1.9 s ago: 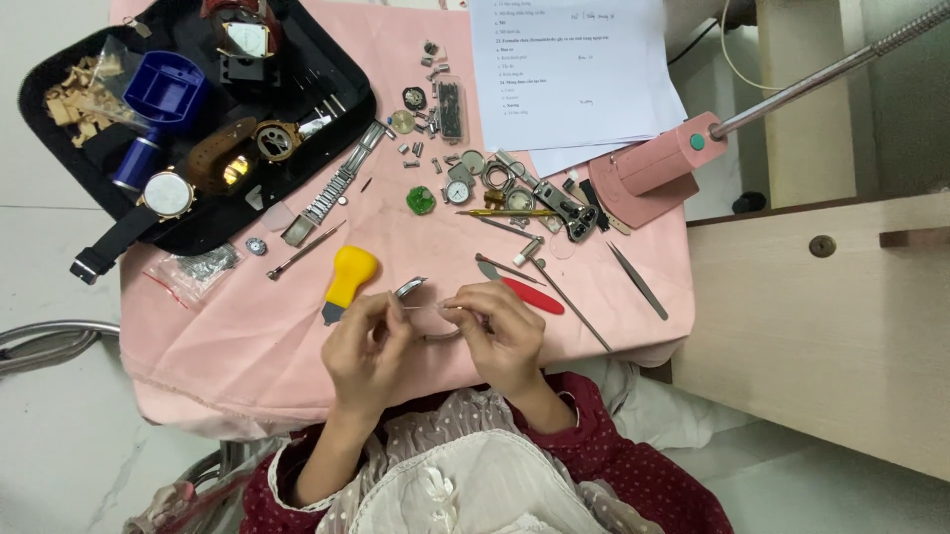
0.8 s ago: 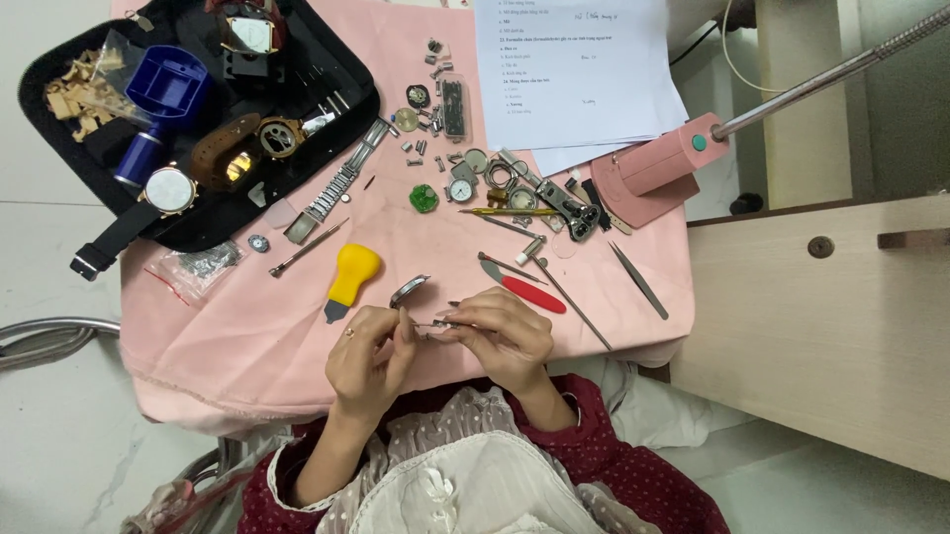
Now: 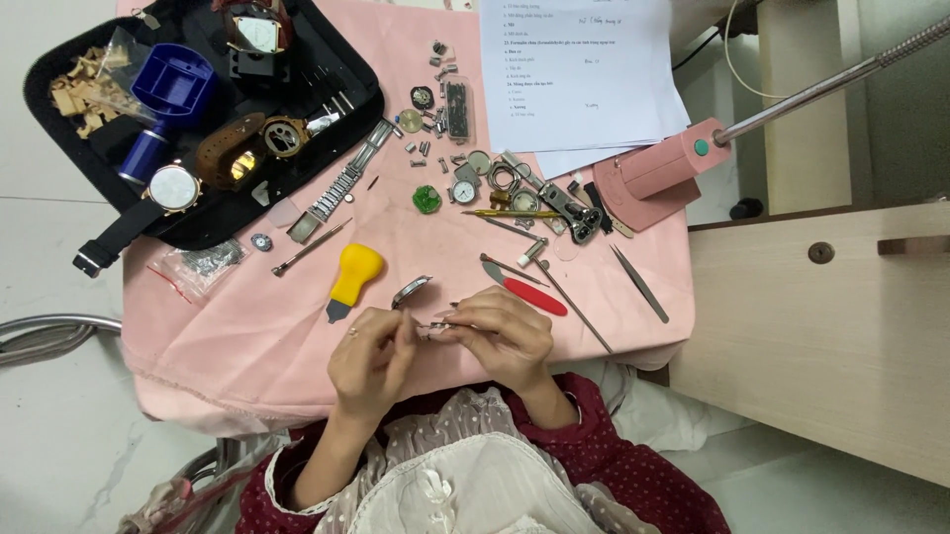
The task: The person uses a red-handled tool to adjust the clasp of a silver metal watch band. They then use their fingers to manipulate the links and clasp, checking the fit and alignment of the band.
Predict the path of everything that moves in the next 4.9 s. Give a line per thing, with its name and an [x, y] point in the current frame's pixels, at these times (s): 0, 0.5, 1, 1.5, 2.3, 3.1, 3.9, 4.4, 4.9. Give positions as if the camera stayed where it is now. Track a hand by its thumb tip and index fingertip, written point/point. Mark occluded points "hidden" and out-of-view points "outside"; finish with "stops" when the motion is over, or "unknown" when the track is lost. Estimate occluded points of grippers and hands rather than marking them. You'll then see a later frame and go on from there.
silver metal-band wristwatch: [417, 300] [417, 300] [417, 300] [415, 300] [356, 311] [349, 313] [346, 313] [342, 315] [351, 314]
thin metal pin tool: [423, 326] [375, 307] [374, 318] hidden hidden hidden hidden hidden hidden
left hand: [409, 316]/[414, 319] [359, 300]/[369, 309] [361, 329]/[352, 327] [468, 330]/[445, 322] [418, 358]/[414, 345] [431, 359]/[425, 349] [416, 343]/[415, 334] [414, 343]/[413, 336] [410, 346]/[419, 331]
right hand: [441, 328]/[448, 320] [462, 280]/[463, 271] [467, 283]/[473, 274] [458, 282]/[466, 269] [435, 333]/[431, 315] [417, 336]/[411, 331] [414, 324]/[411, 315] [419, 326]/[412, 317] [434, 341]/[445, 313]

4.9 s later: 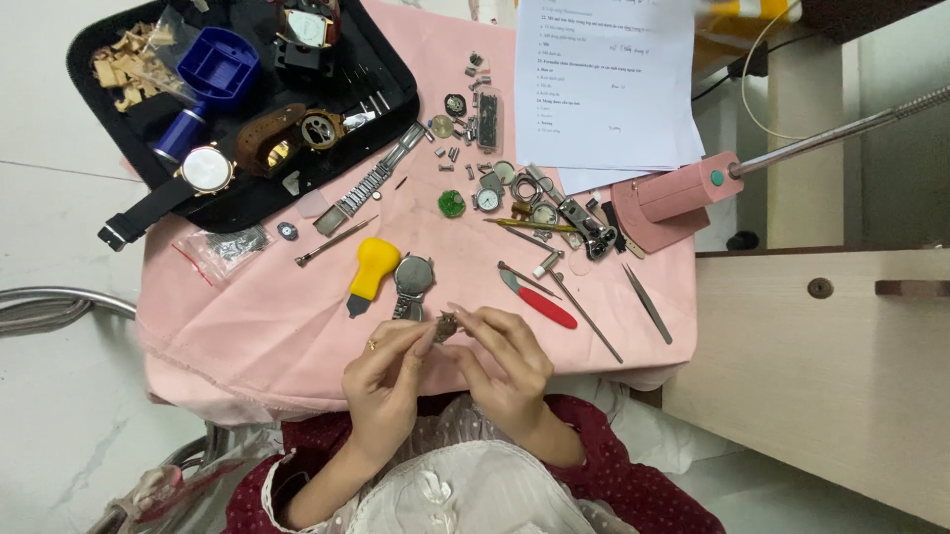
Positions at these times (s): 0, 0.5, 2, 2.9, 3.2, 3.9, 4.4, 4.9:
silver metal-band wristwatch: [413, 297] [400, 292] [473, 337] [471, 331] [472, 332] [460, 333] [456, 341] [452, 344]
left hand: [425, 342]/[434, 328] [473, 384]/[484, 312] [476, 360]/[454, 359] [476, 356]/[449, 349] [477, 355]/[451, 346] [482, 360]/[468, 293] [472, 361]/[468, 305] [469, 366]/[465, 314]
right hand: [448, 339]/[465, 312] [485, 317]/[489, 288] [484, 323]/[476, 243] [480, 321]/[456, 251] [477, 323]/[453, 251] [471, 323]/[447, 253] [478, 334]/[450, 270] [477, 342]/[441, 283]

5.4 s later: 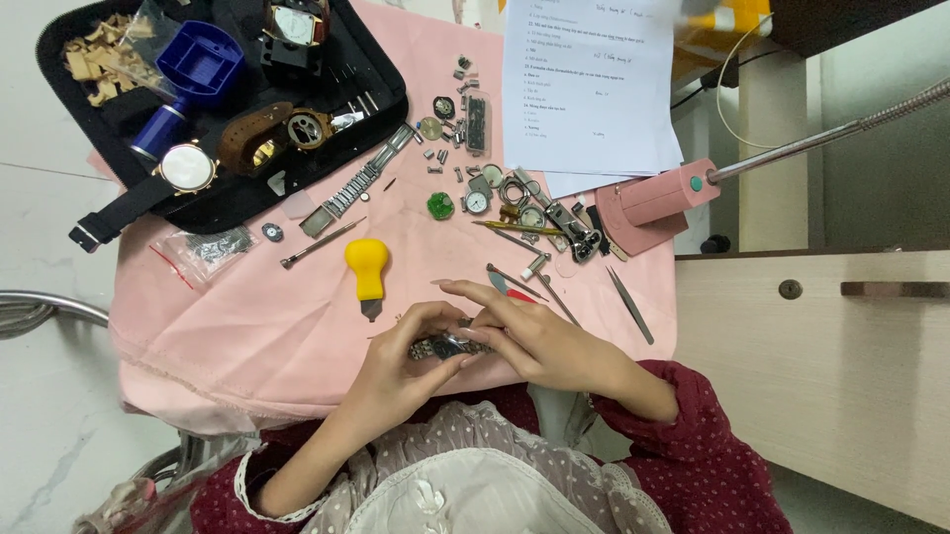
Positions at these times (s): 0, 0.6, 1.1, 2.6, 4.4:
silver metal-band wristwatch: [447, 344] [455, 315] [456, 315] [467, 293] [467, 293]
left hand: [467, 357]/[459, 312] [456, 334]/[481, 319] [450, 341]/[475, 317] [370, 346]/[365, 329] unknown
right hand: [471, 338]/[437, 283] [489, 343]/[469, 308] [483, 337]/[479, 317] [506, 365]/[509, 360] [380, 345]/[373, 329]

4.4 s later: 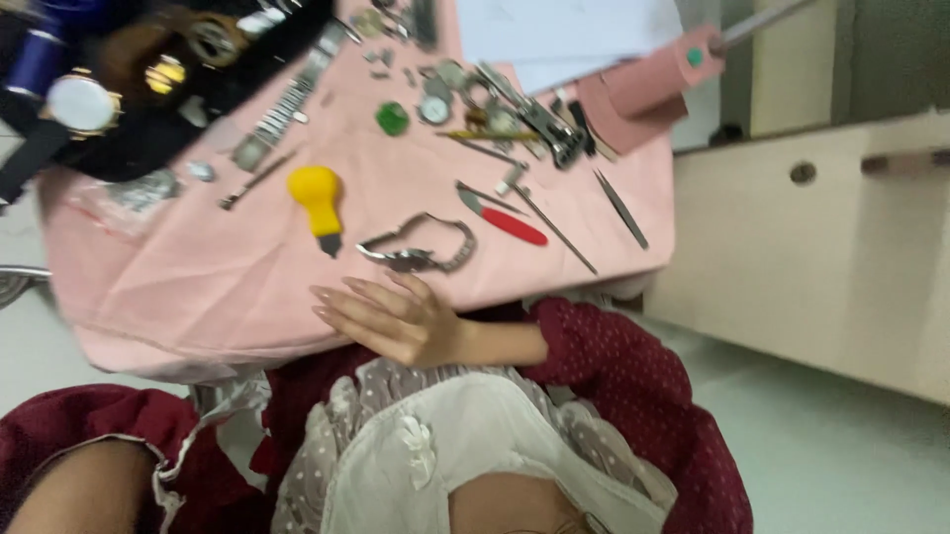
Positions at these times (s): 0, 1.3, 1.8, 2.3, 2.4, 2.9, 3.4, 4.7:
silver metal-band wristwatch: [416, 249] [416, 249] [416, 249] [416, 249] [416, 249] [416, 249] [382, 289] [379, 294]
right hand: [332, 324]/[319, 308] [264, 387]/[235, 361] [198, 461]/[155, 425] [249, 493]/[238, 483] [289, 475]/[286, 465] [405, 339]/[412, 337] [404, 312]/[411, 302] [401, 307]/[414, 298]

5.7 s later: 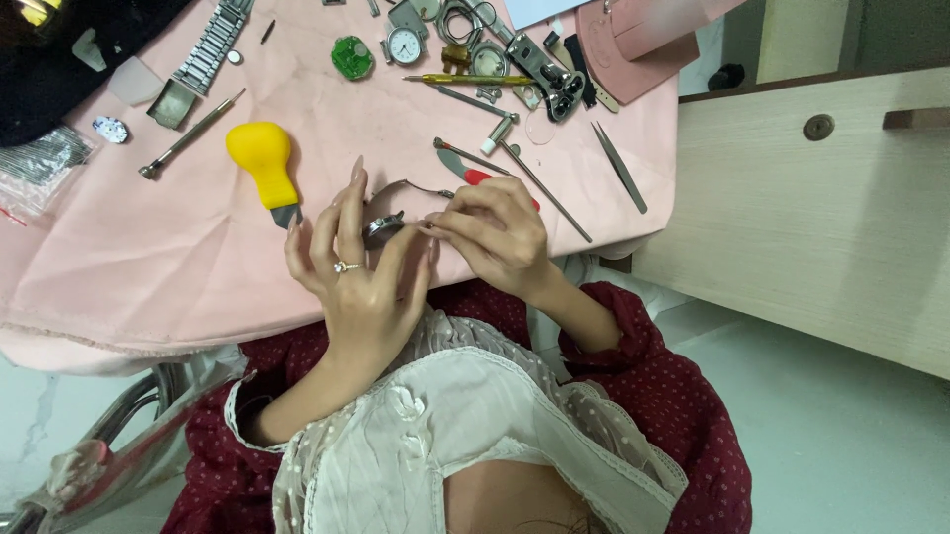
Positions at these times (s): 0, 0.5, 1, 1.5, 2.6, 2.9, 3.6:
left hand: [424, 237]/[418, 233] [428, 234]/[422, 228] [425, 236]/[421, 236] [424, 236]/[419, 230] [389, 238]/[375, 220] [382, 237]/[371, 220] [377, 238]/[367, 213]
right hand: [430, 230]/[433, 211] [444, 231]/[453, 216] [443, 229]/[449, 207] [446, 231]/[438, 222] [430, 221]/[440, 211] [428, 220]/[434, 211] [438, 232]/[440, 207]

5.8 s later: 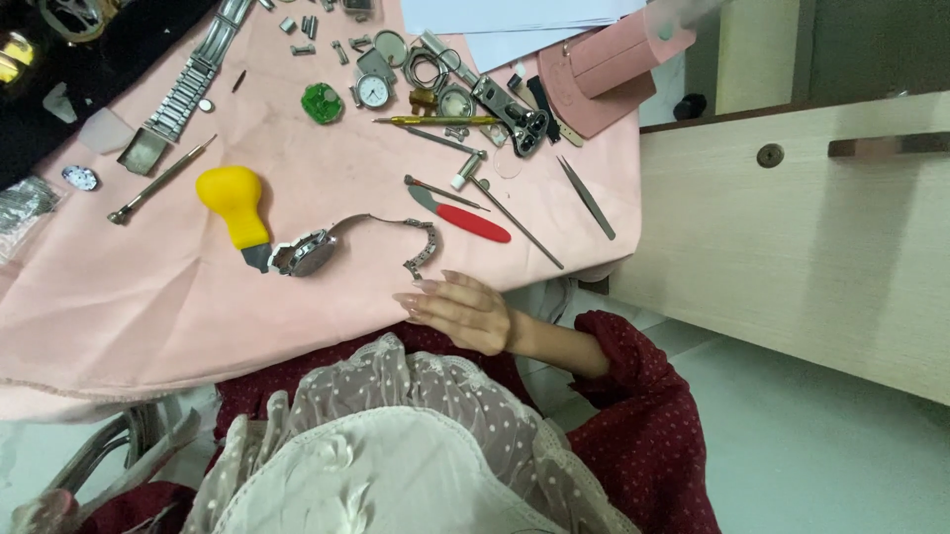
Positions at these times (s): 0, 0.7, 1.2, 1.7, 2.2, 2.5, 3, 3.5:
silver metal-band wristwatch: [344, 243] [347, 228] [347, 228] [346, 228] [346, 225] [344, 223] [341, 220] [337, 220]
left hand: outside/[210, 521] [424, 278]/[407, 249] [412, 266]/[409, 252] [400, 257]/[404, 250] [396, 254]/[395, 258] [388, 256]/[394, 262] [382, 258]/[396, 267] [364, 244]/[385, 260]
right hand: [428, 323]/[410, 314] [456, 258]/[465, 249] [433, 274]/[435, 265] [427, 268]/[429, 262] [446, 254]/[449, 247] [451, 250]/[449, 241] [415, 252]/[417, 238] [387, 254]/[396, 248]

